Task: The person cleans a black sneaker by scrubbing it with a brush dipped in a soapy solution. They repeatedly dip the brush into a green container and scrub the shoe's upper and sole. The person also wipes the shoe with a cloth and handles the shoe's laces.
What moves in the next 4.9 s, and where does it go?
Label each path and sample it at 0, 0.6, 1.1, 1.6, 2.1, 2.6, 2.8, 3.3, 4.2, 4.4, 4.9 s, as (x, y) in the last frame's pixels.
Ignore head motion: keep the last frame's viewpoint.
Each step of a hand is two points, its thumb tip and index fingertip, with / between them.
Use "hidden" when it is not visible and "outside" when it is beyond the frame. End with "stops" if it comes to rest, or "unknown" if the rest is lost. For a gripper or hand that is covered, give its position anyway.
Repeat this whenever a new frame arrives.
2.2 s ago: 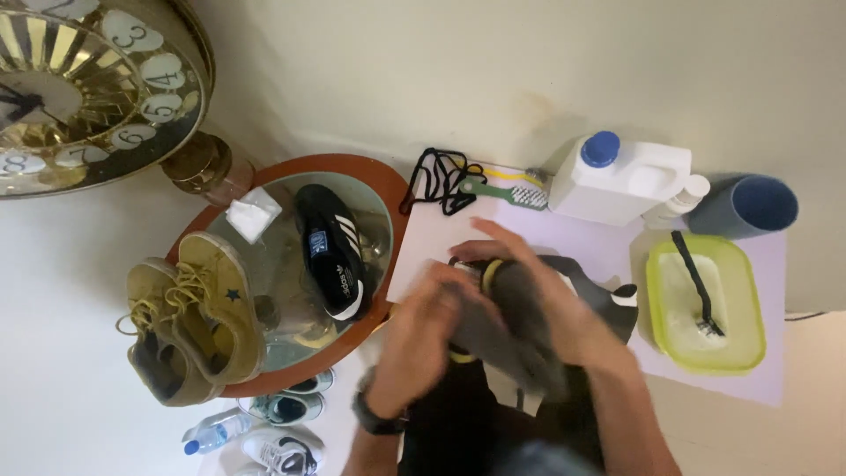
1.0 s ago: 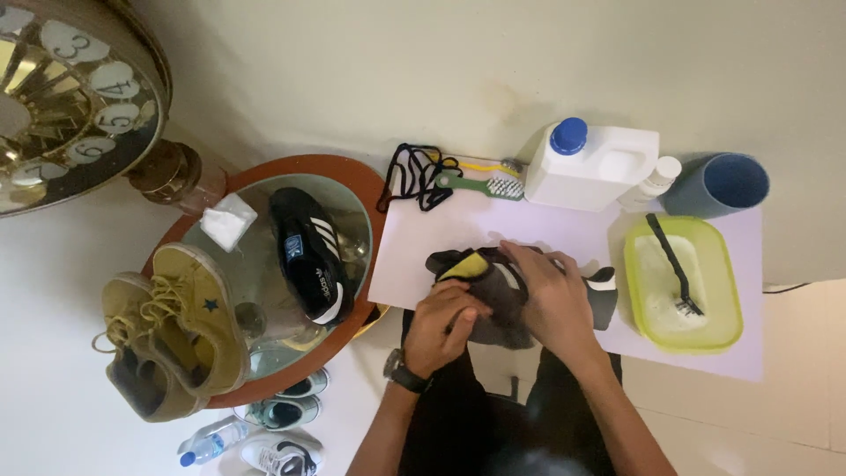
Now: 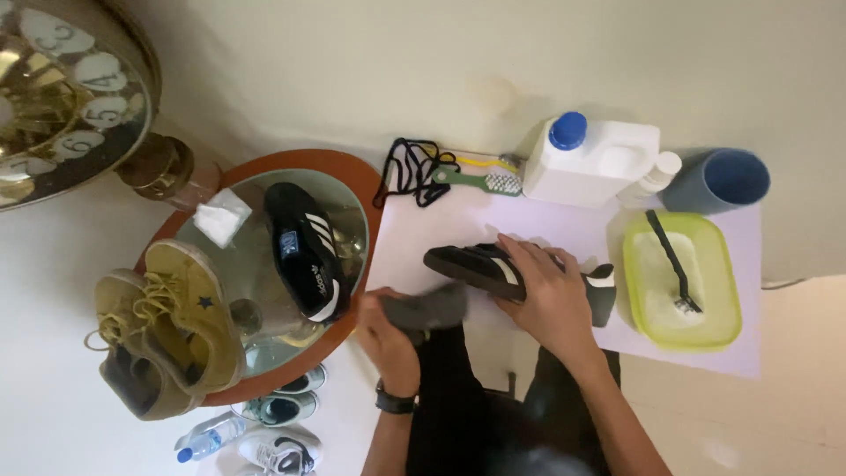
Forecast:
black sneaker with white stripes: (516, 278) (517, 275) (532, 253) (586, 263) (626, 257) (542, 241) (541, 242) (554, 250) (597, 250) stops
gray and yellow cloth: (426, 311) (446, 281) (447, 259) (436, 251) (436, 251) (436, 251) (436, 251) (444, 248) stops
thin black brush: (673, 259) (673, 259) (673, 259) (673, 259) (673, 259) (673, 259) (673, 259) (673, 259) (673, 259) (672, 264) (654, 243)
left hand: (366, 301)/(399, 299) (463, 304)/(464, 290) (470, 246)/(449, 201) (595, 315)/(522, 199) (584, 280)/(556, 191) (481, 205)/(443, 193) (473, 209)/(440, 194) (412, 217)/(403, 195) (666, 238)/(683, 221) (667, 235)/(662, 231) (636, 248)/(646, 240)
right hand: (500, 295)/(502, 236) (496, 292)/(493, 253) (519, 271)/(553, 234) (585, 298)/(600, 262) (575, 283)/(636, 255) (551, 296)/(578, 238) (558, 293)/(586, 243) (564, 300)/(597, 250) (746, 316)/(744, 285) (752, 306)/(783, 271) (750, 304)/(762, 263)

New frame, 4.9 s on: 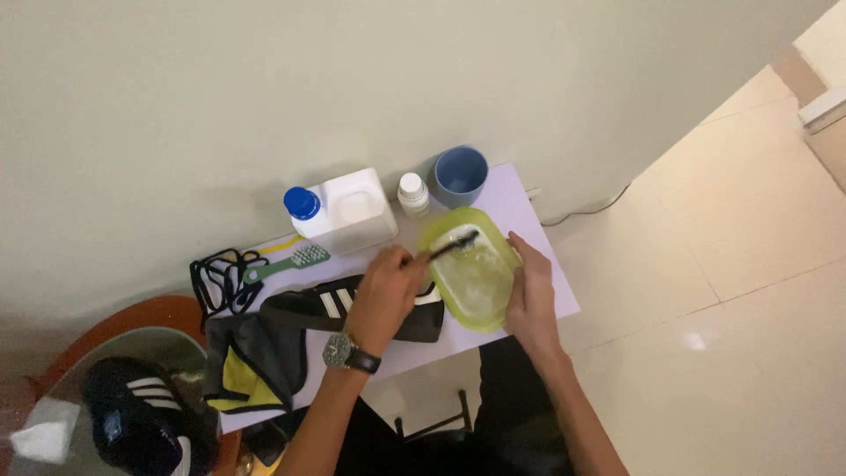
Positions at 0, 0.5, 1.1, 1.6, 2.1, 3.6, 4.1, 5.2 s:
black sneaker with white stripes: (337, 307) (337, 307) (337, 307) (337, 307) (337, 307) (310, 303) (319, 303) (312, 303)
thin black brush: (440, 251) (451, 269) (426, 264) (422, 268) (425, 268) (280, 332) (314, 341) (333, 345)
left hand: (422, 266)/(430, 254) (427, 280)/(440, 272) (401, 266)/(416, 251) (395, 271)/(409, 257) (389, 269)/(406, 258) (247, 333)/(248, 360) (299, 342)/(285, 357) (322, 346)/(309, 358)
right hand: (523, 267)/(513, 231) (525, 268)/(512, 234) (527, 266)/(512, 234) (528, 267)/(510, 235) (525, 270)/(507, 240) (374, 343)/(323, 301) (384, 343)/(360, 274) (380, 349)/(354, 276)

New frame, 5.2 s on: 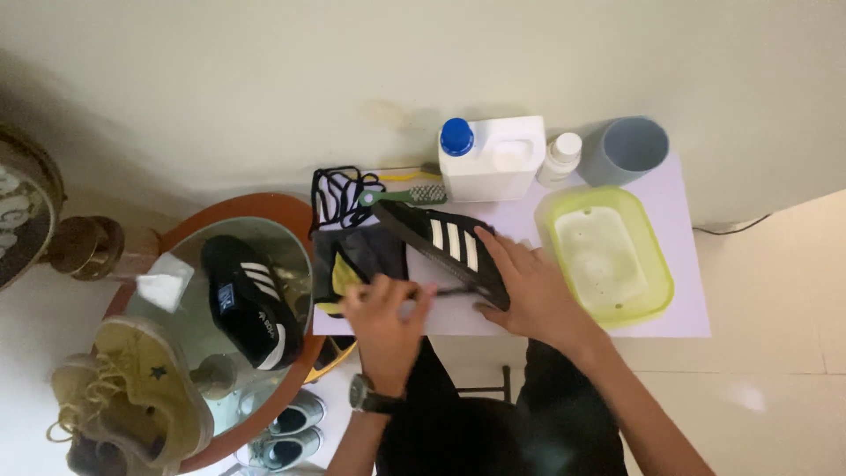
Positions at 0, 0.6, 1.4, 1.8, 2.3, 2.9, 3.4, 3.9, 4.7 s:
thin black brush: (439, 294) (416, 286) (448, 297) (415, 268) (404, 268) (397, 262) (435, 294) (417, 280) (468, 318)
left hand: (434, 292)/(415, 299) (404, 283)/(389, 295) (433, 288)/(413, 297) (405, 276)/(392, 291) (406, 278)/(390, 292) (391, 272)/(376, 287) (425, 290)/(404, 305) (408, 281)/(386, 293) (452, 304)/(428, 316)
right hand: (480, 312)/(479, 232) (498, 343)/(432, 240) (523, 334)/(437, 238) (519, 340)/(443, 235) (520, 336)/(443, 235) stops

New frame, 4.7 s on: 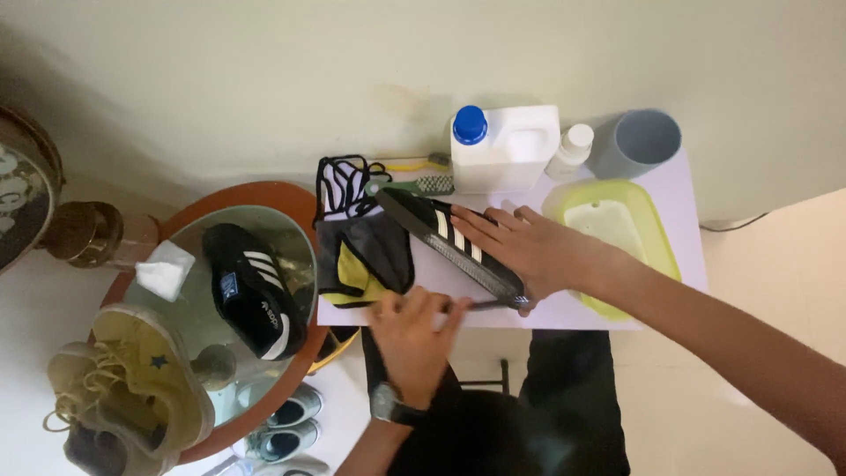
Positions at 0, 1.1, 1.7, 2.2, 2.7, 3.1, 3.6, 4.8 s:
thin black brush: (478, 305) (416, 262) (451, 284) (428, 260) (428, 266) (465, 291) (461, 292) (455, 295)
left hand: (462, 291)/(438, 302) (412, 269)/(394, 286) (444, 279)/(419, 295) (419, 264)/(390, 282) (414, 285)/(410, 289) (437, 302)/(433, 304) (430, 307)/(428, 312) (449, 306)/(441, 313)

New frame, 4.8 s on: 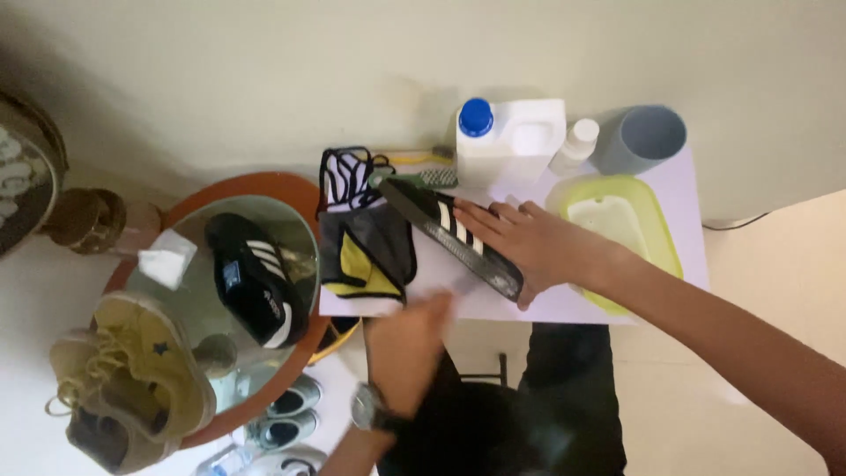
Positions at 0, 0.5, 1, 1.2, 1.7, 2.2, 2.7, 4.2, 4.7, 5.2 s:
thin black brush: (459, 290) (470, 284) (465, 291) (423, 256) (431, 249) (488, 303) (440, 274) (431, 258) (443, 277) (479, 302)
left hand: (452, 300)/(444, 307) (439, 300)/(435, 298) (435, 304)/(436, 304) (422, 279)/(414, 287) (419, 293)/(419, 287) (465, 312)/(454, 318) (432, 294)/(426, 293) (430, 284)/(423, 292) (440, 300)/(439, 299) (449, 315)/(451, 312)

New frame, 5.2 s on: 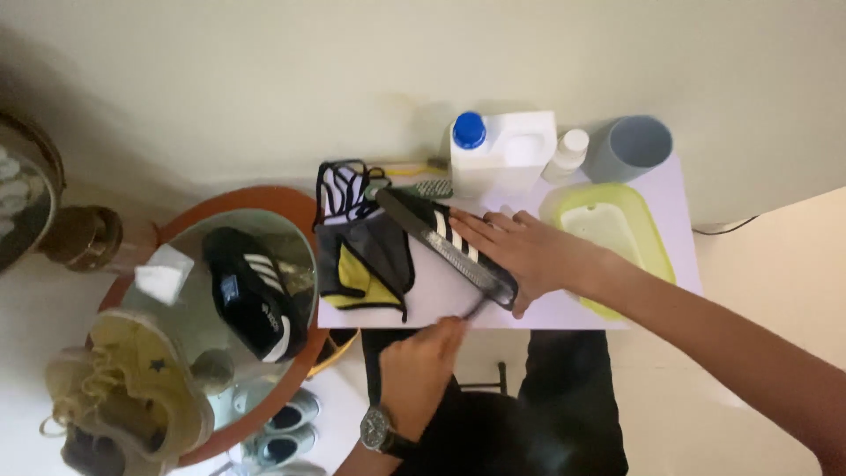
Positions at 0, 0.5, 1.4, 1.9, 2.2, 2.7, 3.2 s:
thin black brush: (473, 311) (411, 261) (419, 261) (454, 300) (443, 294) (479, 316) (431, 286)
left hand: (444, 325)/(446, 322) (410, 296)/(406, 294) (414, 297)/(409, 302) (443, 315)/(436, 327) (438, 313)/(428, 327) (454, 325)/(443, 332) (425, 302)/(415, 309)

